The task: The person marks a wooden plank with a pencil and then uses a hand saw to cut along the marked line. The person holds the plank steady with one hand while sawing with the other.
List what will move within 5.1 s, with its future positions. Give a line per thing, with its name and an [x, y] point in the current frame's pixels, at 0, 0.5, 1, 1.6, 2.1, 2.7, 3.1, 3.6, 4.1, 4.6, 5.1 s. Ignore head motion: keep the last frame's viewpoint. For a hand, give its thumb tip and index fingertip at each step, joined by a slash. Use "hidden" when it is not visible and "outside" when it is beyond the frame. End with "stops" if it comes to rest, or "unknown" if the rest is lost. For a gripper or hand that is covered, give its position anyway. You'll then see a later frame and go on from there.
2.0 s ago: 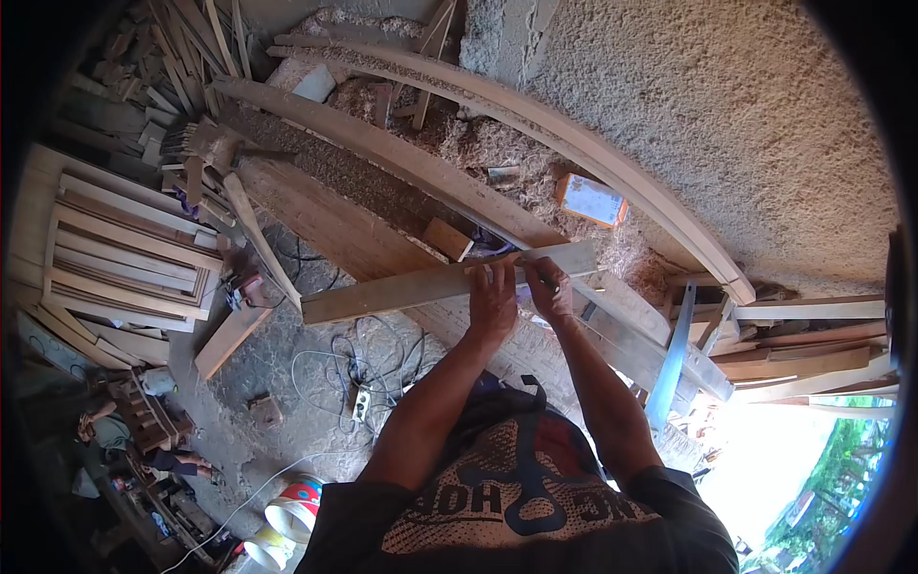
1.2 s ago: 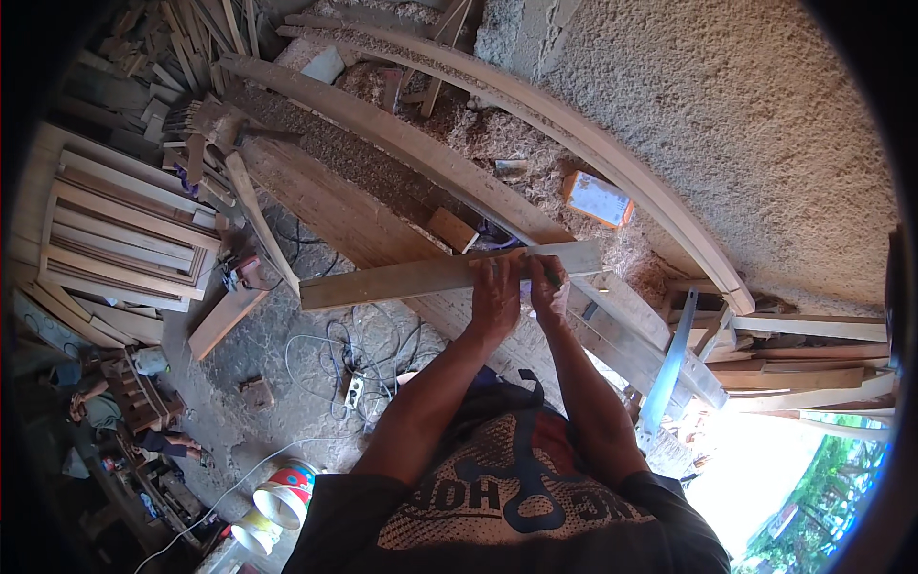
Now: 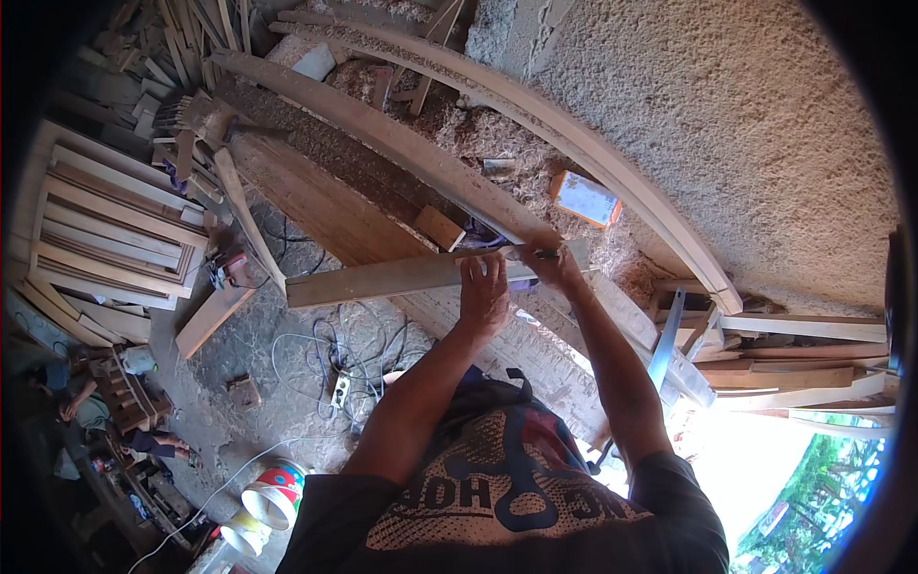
green pencil: [545, 254] [542, 260] [488, 239] [488, 236] [504, 232] [549, 263] [494, 283] [481, 283] [478, 281] [504, 278] [513, 279]
left hand: [498, 289]/[497, 253] [496, 284]/[495, 254] [507, 293]/[497, 259] [508, 295]/[497, 256] [505, 289]/[495, 255] [488, 255]/[502, 255] [479, 255]/[501, 256] [475, 262]/[498, 260] stops
right hand: [520, 252]/[523, 250] [520, 259]/[522, 258] [470, 253]/[469, 246] [474, 254]/[474, 248] [506, 248]/[498, 238] [522, 250]/[520, 247] [489, 288]/[484, 278] [478, 288]/[471, 280] [479, 286]/[478, 278] [505, 285]/[505, 276] [512, 286]/[513, 277]

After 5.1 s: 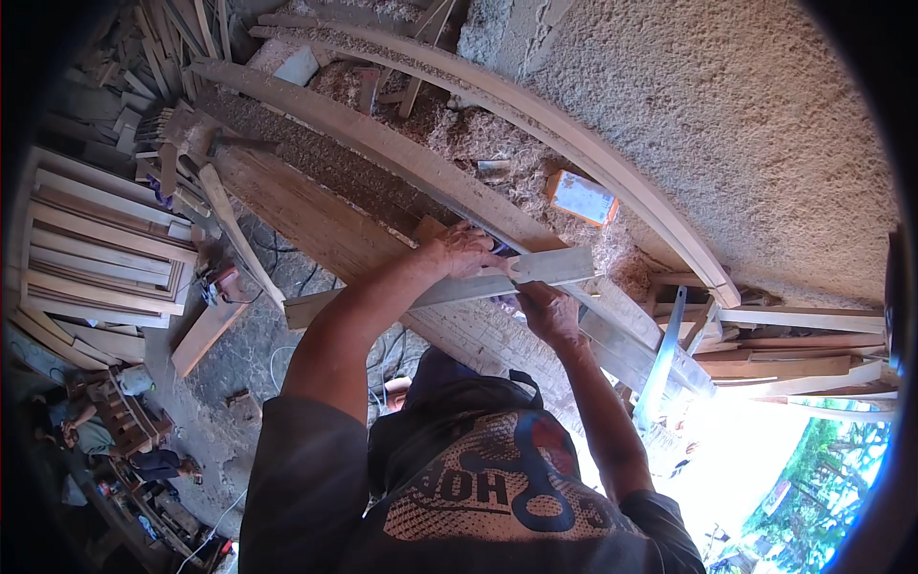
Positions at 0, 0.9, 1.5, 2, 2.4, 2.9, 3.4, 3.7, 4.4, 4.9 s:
green pencil: [521, 290] [527, 285] [483, 290] [464, 286] [462, 286] [498, 315] [526, 335] [508, 314] [518, 293] [520, 286]
small notched wooden template: [496, 268] [494, 269] [491, 270] [492, 269] [491, 269] [490, 267] [499, 254] [474, 268] [469, 292] [473, 288]
left hand: [479, 272]/[508, 268] [484, 267]/[507, 267] [475, 272]/[504, 268] [479, 277]/[507, 268] [477, 275]/[505, 268] [475, 272]/[499, 253] [500, 257]/[498, 249] [474, 267]/[472, 267] [455, 307]/[445, 300] [452, 303]/[448, 291]
right hand: [520, 297]/[521, 288] [532, 296]/[532, 288] [484, 305]/[483, 292] [461, 307]/[462, 290] [461, 309]/[461, 294] [504, 326]/[506, 323] [528, 333]/[525, 339] [509, 317]/[506, 313] [500, 289]/[501, 300] [504, 283]/[511, 281]

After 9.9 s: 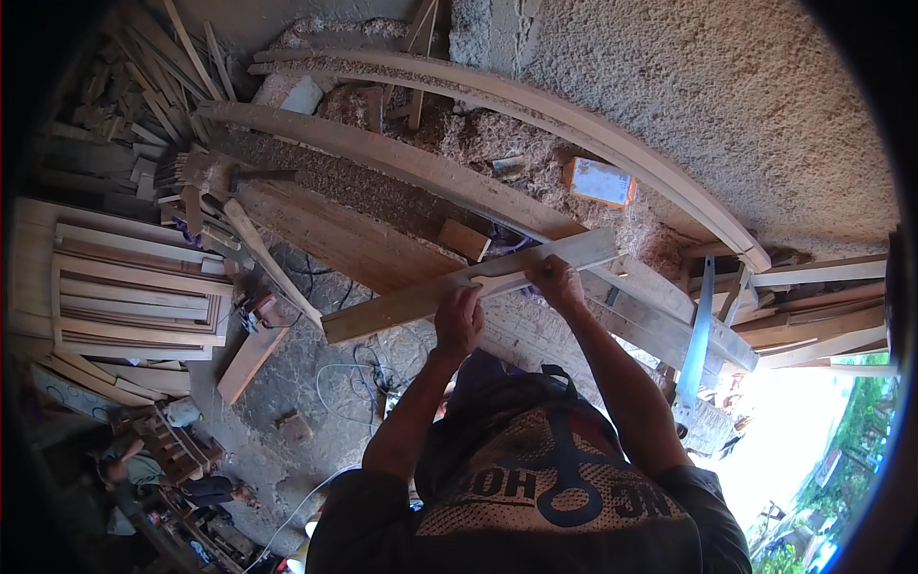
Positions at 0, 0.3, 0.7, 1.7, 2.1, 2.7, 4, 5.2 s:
green pencil: [548, 273] [547, 272] [545, 271] [492, 249] [489, 252] [475, 255] [521, 252] [567, 264]
left hand: [479, 305]/[480, 287] [506, 325]/[496, 285] [507, 314]/[496, 279] [525, 300]/[500, 274] [525, 301]/[502, 275] [527, 306]/[503, 276] [525, 304]/[502, 280] [522, 302]/[510, 275]
right hand: [526, 274]/[540, 271] [526, 273]/[540, 272] [527, 273]/[539, 271] [487, 263]/[483, 258] [479, 268]/[478, 263] [476, 269]/[472, 266] [516, 264]/[513, 262] [546, 261]/[544, 260]

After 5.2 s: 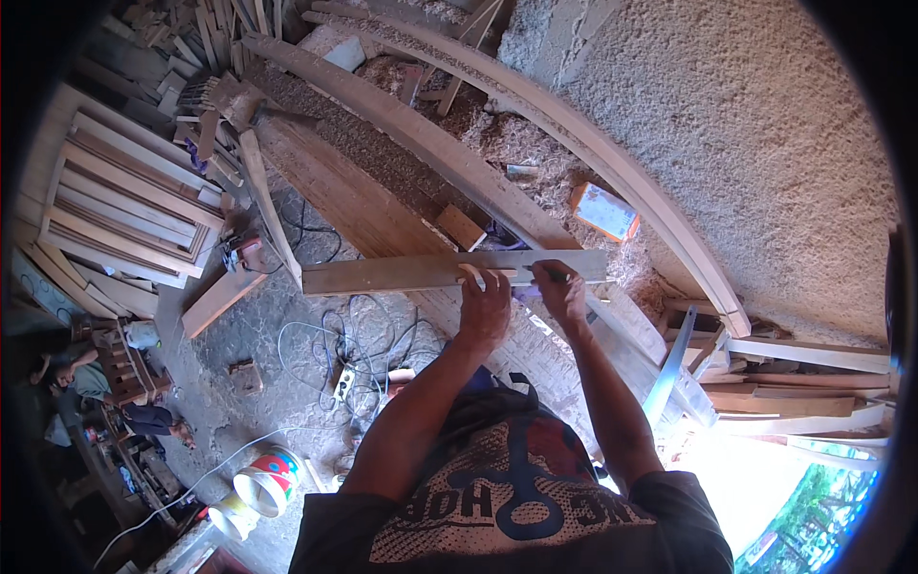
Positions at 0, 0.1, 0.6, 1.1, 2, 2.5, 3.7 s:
green pencil: [554, 276] [546, 283] [539, 286] [553, 283] [476, 294] [468, 292] [486, 287]
left hand: [501, 302]/[496, 273] [500, 302]/[500, 273] [497, 302]/[500, 271] [486, 291]/[500, 271] [472, 274]/[503, 275] [476, 275]/[506, 274] [483, 278]/[510, 274]
right hand: [534, 267]/[532, 266] [528, 275]/[527, 275] [523, 280]/[522, 279] [533, 274]/[532, 270] [483, 308]/[476, 298] [477, 307]/[470, 299] [499, 308]/[493, 300]

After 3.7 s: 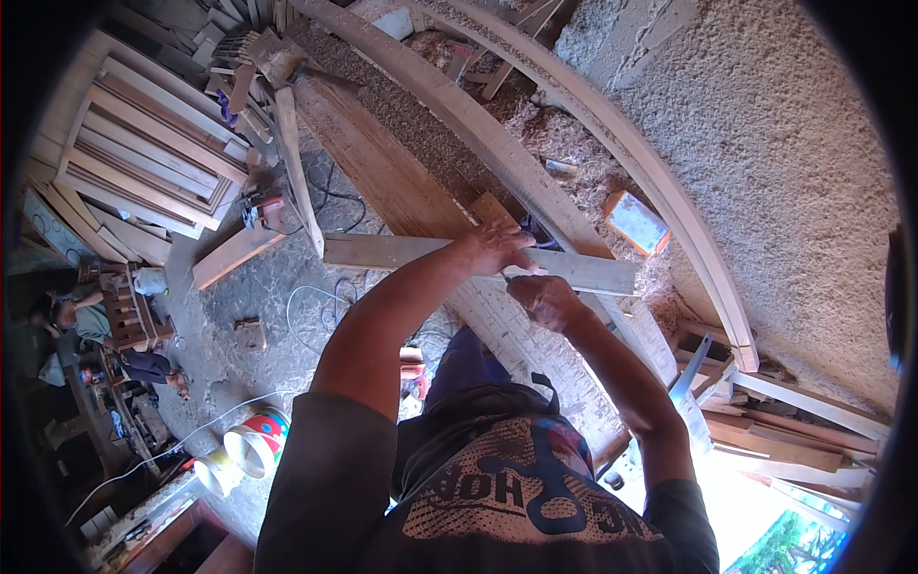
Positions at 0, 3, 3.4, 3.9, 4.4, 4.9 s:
green pencil: [512, 281] [488, 247] [513, 213] [502, 228] [501, 231] [513, 246]
left hand: [508, 269]/[536, 271] [527, 294]/[526, 270] [537, 294]/[531, 265] stops
right hand: [522, 304]/[517, 295] [478, 263]/[485, 258] [498, 234]/[497, 226] [487, 244]/[494, 238] [487, 245]/[495, 238] [501, 255]/[499, 252]

